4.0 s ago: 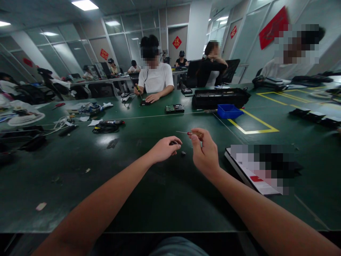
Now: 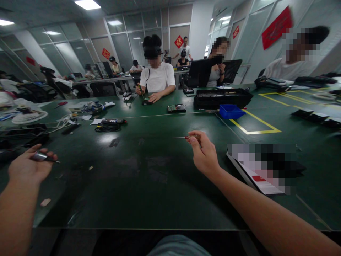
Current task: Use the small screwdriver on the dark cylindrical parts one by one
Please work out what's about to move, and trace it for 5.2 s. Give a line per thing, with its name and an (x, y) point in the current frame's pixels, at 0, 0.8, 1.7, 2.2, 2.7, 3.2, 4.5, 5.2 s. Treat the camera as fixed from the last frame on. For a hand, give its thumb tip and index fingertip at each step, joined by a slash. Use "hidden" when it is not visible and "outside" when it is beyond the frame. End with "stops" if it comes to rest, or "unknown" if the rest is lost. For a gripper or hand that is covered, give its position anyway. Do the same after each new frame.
small red-handled screwdriver: (185, 138) (187, 138) (185, 141) (182, 142) (181, 144) (183, 143) (185, 140) (186, 140)
dark cylindrical part: (38, 156) (160, 141) (165, 146) (165, 147) (166, 146) (166, 146) stops
left hand: (41, 154)/(43, 149) (161, 141)/(165, 132) (167, 149)/(170, 142) (169, 150)/(172, 142) (170, 151)/(172, 142) stops
right hand: (191, 137)/(188, 134) (191, 136)/(188, 134) (190, 138)/(188, 136) (186, 139)/(185, 138) (181, 141)/(186, 146) (189, 138)/(185, 134) (192, 133)/(188, 135) (192, 134)/(189, 136)

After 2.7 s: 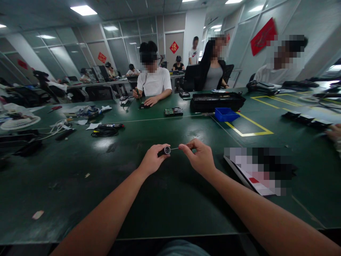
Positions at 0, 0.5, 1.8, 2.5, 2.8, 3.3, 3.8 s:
small red-handled screwdriver: (180, 148) (182, 147) (183, 145) (184, 144) (182, 146) (185, 146) (185, 140)
left hand: (169, 155)/(171, 146) (169, 154)/(171, 146) (171, 154)/(172, 145) (171, 154)/(173, 145) (171, 156)/(174, 147) (171, 152)/(171, 145) (173, 147)/(170, 147)
right hand: (180, 145)/(185, 151) (188, 142)/(183, 138) (191, 137)/(186, 140) (190, 138)/(187, 140) (184, 142)/(183, 143) (187, 141)/(185, 144) (185, 142)/(183, 139)

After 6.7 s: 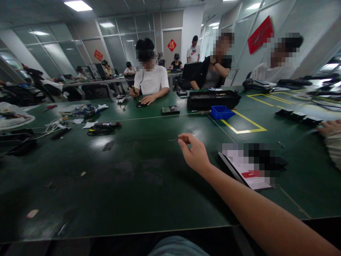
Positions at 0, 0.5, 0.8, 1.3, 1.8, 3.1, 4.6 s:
small red-handled screwdriver: (177, 140) (178, 140) (177, 141) (178, 140) (179, 139) (175, 145) (175, 147)
dark cylindrical part: hidden hidden hidden (90, 151) (156, 152) (159, 150) (160, 151)
right hand: (180, 140)/(178, 138) (179, 141)/(177, 138) (179, 141)/(177, 139) (179, 141)/(177, 138) (180, 140)/(178, 138) (179, 140)/(180, 145) (178, 145)/(172, 141)

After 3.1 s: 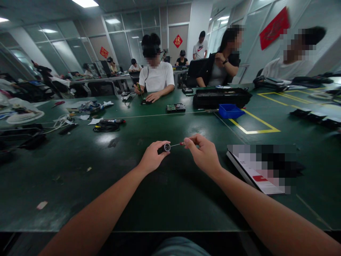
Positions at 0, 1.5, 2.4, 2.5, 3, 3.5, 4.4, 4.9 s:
small red-handled screwdriver: (182, 144) (181, 146) (188, 141) (187, 141) (185, 142) (182, 146) (186, 143) (186, 142)
right hand: (186, 138)/(186, 144) (185, 144)/(178, 140) (194, 133)/(191, 138) (192, 134)/(189, 138) (187, 135)/(187, 143) (185, 140)/(182, 145) (193, 133)/(189, 140) (191, 134)/(188, 139)

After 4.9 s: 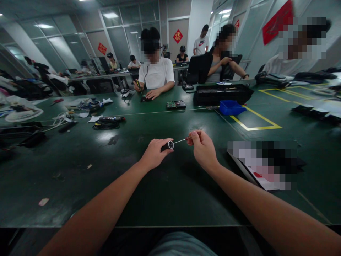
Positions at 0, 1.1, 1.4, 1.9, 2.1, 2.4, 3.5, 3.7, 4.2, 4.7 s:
small red-handled screwdriver: (186, 139) (185, 139) (188, 141) (186, 139) (185, 140) (185, 141) (190, 133) (190, 132) stops
dark cylindrical part: (168, 146) (167, 146) (169, 147) (169, 146) (168, 147) (167, 146) (165, 144) (164, 141) (179, 144) (163, 139)
left hand: (172, 149)/(174, 140) (172, 150)/(173, 141) (172, 151)/(175, 141) (173, 151)/(174, 141) (172, 150)/(173, 141) (172, 151)/(173, 141) (170, 148)/(170, 140) (169, 144)/(169, 138) (182, 147)/(184, 143) (170, 136)/(170, 139)
right hand: (192, 131)/(188, 135) (189, 134)/(187, 135) (193, 130)/(190, 136) (191, 131)/(189, 135) (188, 132)/(189, 140) (188, 136)/(186, 138) (195, 130)/(193, 131) stops

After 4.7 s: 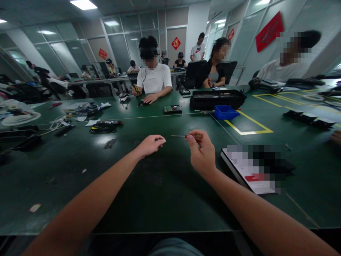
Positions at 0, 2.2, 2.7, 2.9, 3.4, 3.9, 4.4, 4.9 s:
small red-handled screwdriver: (185, 136) (181, 140) (179, 143) (179, 148) (181, 149) (178, 144) (177, 147) (177, 147)
dark cylindrical part: hidden (12, 167) (105, 142) (134, 142) (165, 152) (163, 150) stops
left hand: (165, 140)/(165, 143) (15, 164)/(12, 160) (106, 140)/(109, 133) (134, 138)/(139, 133) (168, 156)/(171, 149) (167, 153)/(169, 144) stops
right hand: (189, 136)/(188, 134) (184, 138)/(184, 137) (180, 140)/(181, 139) (177, 141)/(181, 144) (181, 140)/(183, 144) (182, 141)/(181, 140) (178, 143)/(183, 148) (177, 147)/(175, 142)

